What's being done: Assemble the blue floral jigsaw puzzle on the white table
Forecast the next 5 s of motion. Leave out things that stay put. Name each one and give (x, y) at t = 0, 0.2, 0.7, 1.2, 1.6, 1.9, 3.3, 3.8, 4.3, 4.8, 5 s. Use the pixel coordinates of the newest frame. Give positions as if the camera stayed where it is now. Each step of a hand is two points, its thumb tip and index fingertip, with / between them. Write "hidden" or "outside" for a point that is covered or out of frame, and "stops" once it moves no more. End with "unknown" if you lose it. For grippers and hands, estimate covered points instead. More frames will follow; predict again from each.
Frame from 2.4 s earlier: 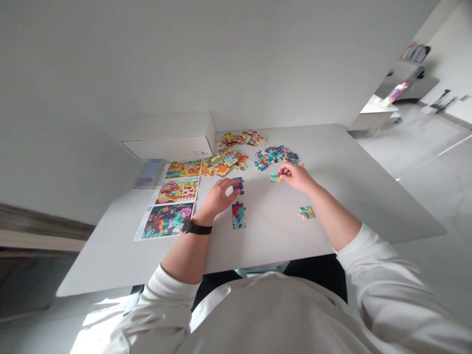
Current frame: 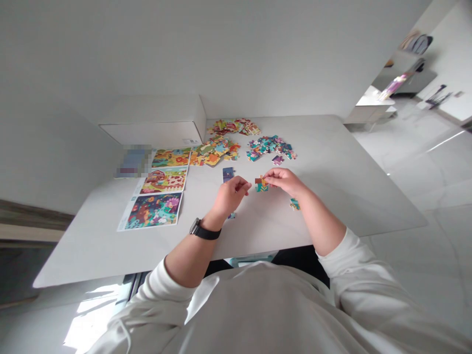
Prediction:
orange and teal leaf puzzle piece: (261, 184) (261, 184) (261, 195) (258, 211) stops
teal and purple edge puzzle piece: hidden hidden hidden hidden hidden hidden (261, 164) (247, 183) (249, 184) (270, 187) (272, 204)
left hand: (250, 184)/(246, 190) (248, 181)/(245, 188) (255, 202)/(260, 193) (254, 218)/(261, 212) (252, 192)/(252, 189) (220, 165)/(220, 171) (224, 175)/(224, 174) (247, 184)/(240, 180) (245, 184)/(240, 184) (256, 216)/(257, 205) (254, 214)/(258, 204)
right hand: (263, 180)/(264, 180) (263, 182)/(263, 181) (263, 182)/(264, 185) (265, 178)/(266, 181) (265, 177)/(266, 179) (269, 175)/(270, 175) (267, 169)/(259, 164) (256, 187)/(246, 179) (256, 189)/(247, 183) (276, 192)/(268, 187) (277, 208)/(269, 205)

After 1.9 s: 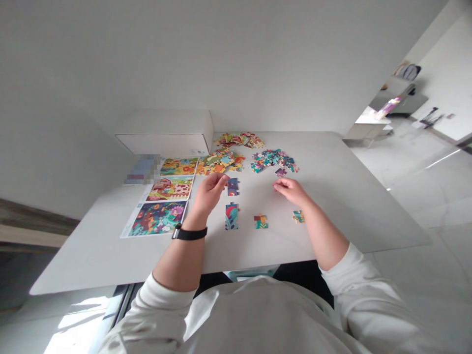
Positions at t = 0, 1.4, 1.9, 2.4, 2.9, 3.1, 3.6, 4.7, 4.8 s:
teal and purple edge puzzle piece: hidden (265, 176) (252, 193) (254, 195) (274, 199) (276, 216) (274, 219) stops
left hand: (227, 176)/(226, 182) (229, 185)/(229, 184) (251, 195)/(244, 191) (250, 194)/(244, 194) (259, 227)/(260, 216) (257, 225)/(262, 215) (259, 225)/(266, 221) (235, 187)/(231, 200) (227, 182)/(222, 202)
right hand: (272, 186)/(274, 187) (270, 181)/(264, 176) (260, 198)/(251, 190) (260, 200)/(251, 194) (280, 204)/(272, 199) (280, 219)/(273, 217) (279, 224)/(271, 222) (300, 175)/(295, 171) (296, 172)/(293, 169)

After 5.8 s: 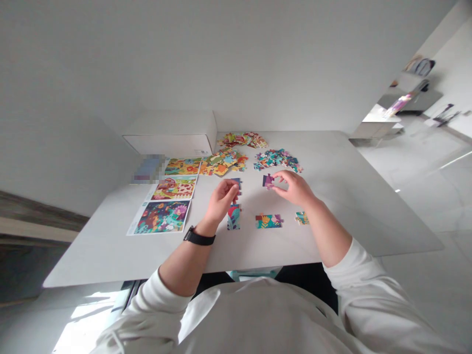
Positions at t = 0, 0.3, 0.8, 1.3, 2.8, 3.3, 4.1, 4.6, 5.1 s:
dark purple and magenta puzzle piece: (268, 181) (250, 197) (252, 195) (255, 195) (298, 175) (296, 191) stops
left hand: (240, 185)/(237, 187) (252, 196)/(249, 196) (254, 197)/(246, 196) (252, 197)/(247, 198) (202, 169)/(211, 183) (204, 169)/(214, 183) (225, 178)/(227, 185) (233, 183)/(234, 188) (234, 184)/(234, 188)
right hand: (274, 188)/(273, 180) (258, 204)/(250, 194) (257, 194)/(259, 198) (260, 191)/(262, 195) (296, 170)/(296, 171) (288, 190)/(296, 187) (289, 192)/(294, 190) (292, 191)/(294, 190) (293, 191)/(295, 190)

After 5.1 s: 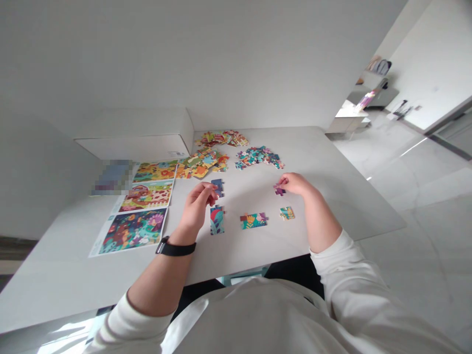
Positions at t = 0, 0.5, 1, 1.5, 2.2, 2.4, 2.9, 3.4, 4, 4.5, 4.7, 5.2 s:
dark blue corner puzzle piece: hidden hidden hidden hidden hidden hidden (288, 155) (268, 173) (246, 179) (247, 178) (248, 179) (276, 169)
left hand: (213, 187)/(213, 191) (213, 186)/(215, 191) (215, 187)/(216, 192) (215, 187)/(214, 193) (217, 188)/(217, 194) (215, 187)/(216, 193) (218, 188)/(218, 194) (241, 182)/(236, 182) (248, 183)/(243, 189) (248, 183)/(244, 189) (250, 184)/(245, 190) (256, 196)/(254, 193)
right hand: (277, 188)/(278, 187) (282, 171)/(284, 168) (281, 172)/(283, 167) unknown

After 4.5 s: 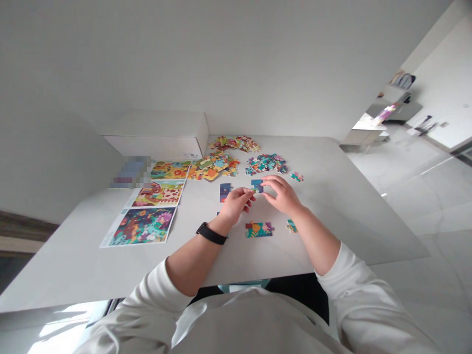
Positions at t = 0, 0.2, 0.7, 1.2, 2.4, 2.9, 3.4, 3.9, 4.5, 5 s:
dark blue corner puzzle piece: (257, 186) (258, 186) (286, 179) (283, 183) stops
pink flower puzzle piece: hidden hidden hidden hidden hidden hidden (281, 159) (283, 156) (261, 190) (250, 199)
left hand: (258, 191)/(252, 196) (259, 191)/(253, 197) (264, 204)/(262, 201) (265, 204)/(264, 202) (205, 173)/(202, 186) (215, 182)/(214, 190) (214, 181)/(214, 188) (214, 179)/(216, 185) (239, 188)/(235, 188) (249, 202)/(245, 196)
right hand: (264, 192)/(259, 187) (265, 194)/(258, 190) (291, 185)/(285, 181) (287, 187)/(282, 185) (286, 185)/(283, 183) (292, 166)/(292, 163) (281, 161)/(281, 161) (281, 157)/(286, 157) (261, 189)/(262, 185) (255, 193)/(253, 191)

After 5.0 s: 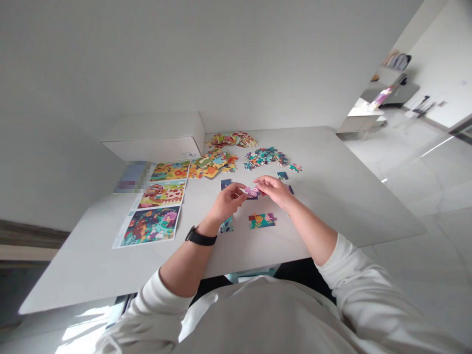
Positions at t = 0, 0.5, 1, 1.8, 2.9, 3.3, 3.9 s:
pink flower puzzle piece: (251, 192) (249, 189) (248, 189) (276, 177) (289, 183) (286, 185) (286, 186)
left hand: (250, 195)/(246, 189) (248, 189)/(241, 190) (246, 187)/(240, 192) (251, 192)/(248, 193) (254, 198)/(253, 198) (257, 197)/(256, 197) (282, 200)/(283, 195)
right hand: (255, 185)/(253, 184) (252, 193)/(255, 191) (252, 196)/(253, 187) (277, 186)/(273, 173) (291, 187)/(286, 182) (290, 187)/(283, 184) (290, 185)/(281, 184)

